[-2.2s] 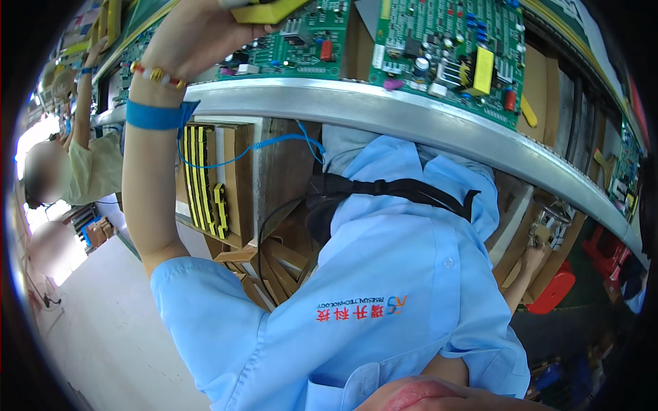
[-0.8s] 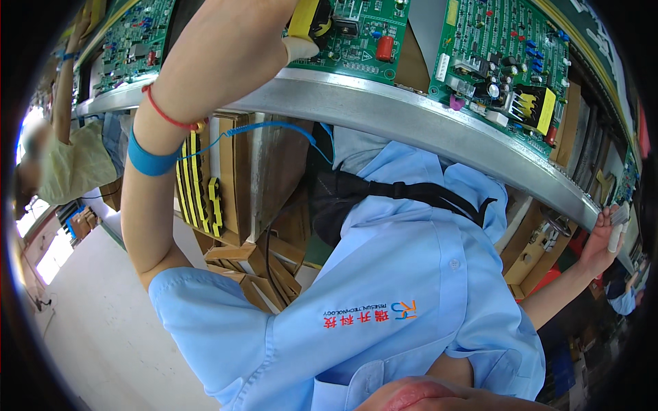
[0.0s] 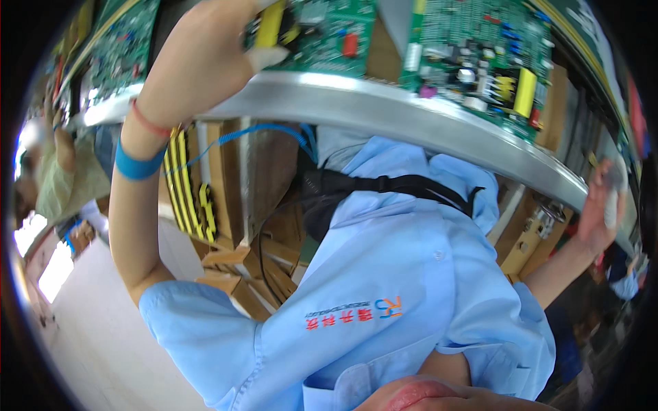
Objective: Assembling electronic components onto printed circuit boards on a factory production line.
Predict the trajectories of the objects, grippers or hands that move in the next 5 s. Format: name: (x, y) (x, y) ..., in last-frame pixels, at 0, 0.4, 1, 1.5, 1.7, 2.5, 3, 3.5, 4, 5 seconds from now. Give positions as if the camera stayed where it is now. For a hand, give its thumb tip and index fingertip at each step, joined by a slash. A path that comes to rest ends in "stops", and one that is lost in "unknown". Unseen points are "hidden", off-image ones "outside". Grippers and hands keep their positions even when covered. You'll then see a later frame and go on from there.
yellow-taped transformer: (272, 26) (319, 36) (509, 101) (531, 104) stops
green circuit board: (324, 36) outside (497, 40) (628, 167) stops
green circuit board: (478, 57) (478, 57) (587, 110) (598, 121) stops
large silver heatsink with transistor: (613, 177) (582, 146) (597, 152) (573, 140) (535, 122) (527, 103) (527, 104) (530, 106) (530, 110) hidden
left hand: (264, 50)/outside (328, 67)/outside (512, 116)/(565, 89) (503, 45)/outside (419, 46)/outside (378, 42)/outside (376, 41)/outside (383, 38)/outside (476, 25)/outside unknown
right hand: (615, 194)/(612, 156) (576, 167)/(593, 121) (614, 176)/(611, 133) (585, 161)/(584, 123) (543, 139)/(554, 111) (537, 120)/(543, 100) (535, 123)/(543, 106) (545, 130)/(547, 113) (455, 161)/(436, 127) (527, 139)/(520, 114)

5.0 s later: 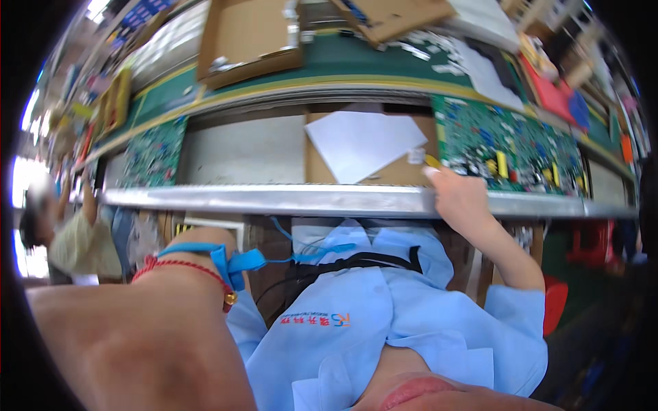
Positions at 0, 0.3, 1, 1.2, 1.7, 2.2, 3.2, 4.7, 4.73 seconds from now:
green circuit board: (164, 152) (164, 152) (164, 152) (175, 155) (208, 153) (321, 140) (385, 138) stops
green circuit board: (137, 162) (137, 162) (144, 152) (143, 163) (162, 156) (240, 133) (300, 119) stops
white plastic connector: hidden hidden hidden hidden hidden hidden (358, 50) (339, 162) (339, 162)
white plastic connector: hidden hidden hidden hidden hidden (425, 66) (388, 63) hidden hidden
right hand: (443, 189)/(432, 173) (480, 179)/(469, 167) (546, 187)/(545, 186) (542, 173)/(543, 174) (448, 71)/(443, 60) (426, 62)/(427, 56) (391, 54)/(376, 48) (387, 77)/(385, 73) (384, 77)/(382, 73)

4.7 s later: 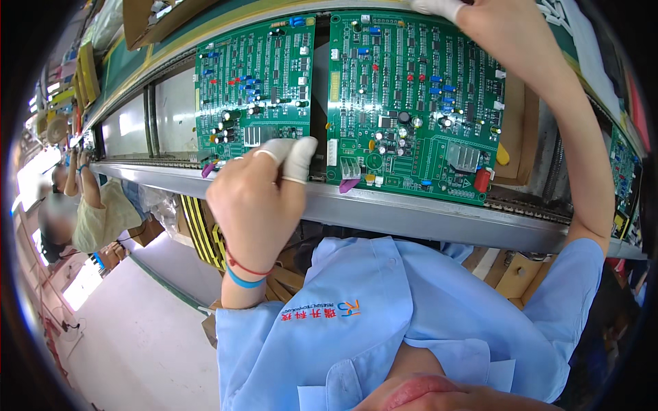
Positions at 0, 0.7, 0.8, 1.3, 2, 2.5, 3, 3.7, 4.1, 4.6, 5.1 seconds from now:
white plastic connector: hidden hidden hidden hidden (122, 95) (118, 169) (209, 141) (203, 146) stops
white plastic connector: hidden hidden hidden (521, 4) (256, 0) (221, 38) (216, 45) stops
left hand: (304, 148)/(291, 157) (239, 82)/(232, 73) outside outside (116, 101)/(129, 70) (120, 180)/(121, 164) (199, 146)/(198, 147) (121, 198)/(103, 147) (137, 335)/(110, 322) (163, 390)/(161, 394) unknown
right hand: (422, 4)/outside outside outside (533, 12)/(532, 11) outside (220, 38)/(231, 28) (206, 25)/(213, 11) outside outside (589, 37)/(589, 33) (603, 84)/(606, 57)

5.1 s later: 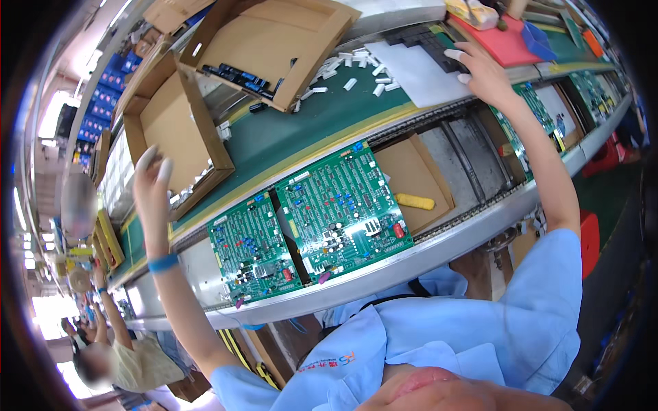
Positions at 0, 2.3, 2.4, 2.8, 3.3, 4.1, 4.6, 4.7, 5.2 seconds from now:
small black block component: (452, 60) (324, 242) (322, 249) stops
small black block component: hidden hidden hidden hidden hidden hidden (358, 206) (353, 206) (260, 260)
small silver heatsink: hidden hidden hidden (290, 259) (310, 253) (312, 249) (312, 256) stops
right hand: (466, 75)/(452, 52) (338, 243)/(332, 232) (335, 249)/(328, 238) (329, 232)/(320, 221) (367, 210)/(354, 201) (373, 199)/(356, 193) (374, 209)/(357, 194) (369, 213)/(354, 196) (281, 247)/(258, 248)

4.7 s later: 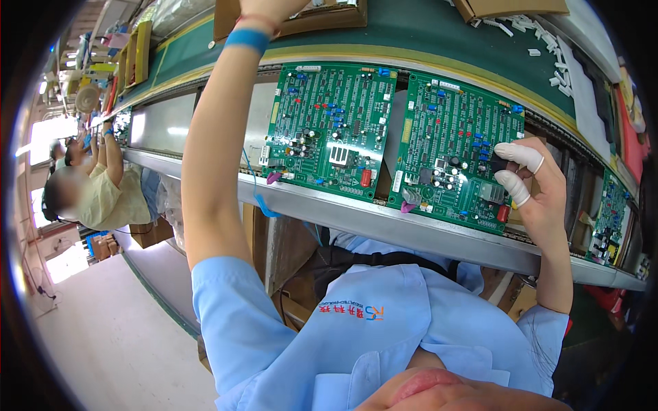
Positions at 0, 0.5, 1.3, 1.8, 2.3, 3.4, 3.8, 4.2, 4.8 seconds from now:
small black block component: (498, 162) (375, 146) (288, 138) (283, 142) (284, 148) stops
small silver heatsink: hidden hidden hidden hidden (280, 136) (280, 150) (274, 148) stops
left hand: outside outside (200, 119)/(200, 101) (211, 121)/(210, 114) (260, 142)/(262, 136) (251, 148)/(270, 143) (220, 173)/(219, 146) (198, 228)/(191, 214) (238, 251)/(231, 246)
right hand: (499, 179)/(500, 152) (397, 147)/(372, 131) (301, 136)/(286, 125) (297, 131)/(290, 130) (333, 117)/(334, 99) (467, 128)/(467, 115) (543, 299)/(551, 280) outside/(509, 396) outside

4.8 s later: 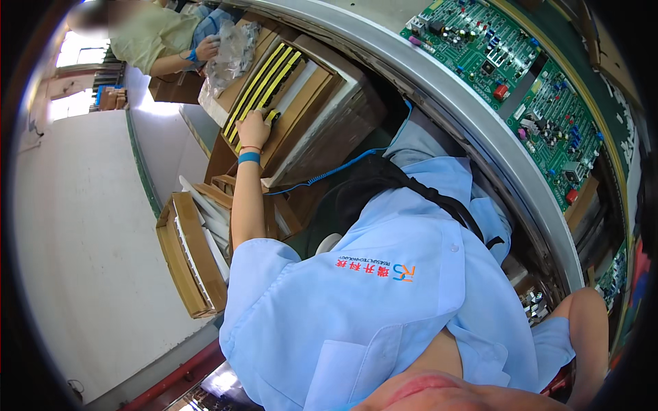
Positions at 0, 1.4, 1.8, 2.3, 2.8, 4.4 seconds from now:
left hand: (270, 121)/(266, 113) (263, 109)/(259, 102) (270, 113)/(272, 101) (269, 118)/(273, 108) outside (569, 43)/(574, 41)
right hand: outside (487, 336)/(490, 335) (503, 349)/(507, 349) (627, 171)/(633, 157) (620, 133)/(619, 125) unknown

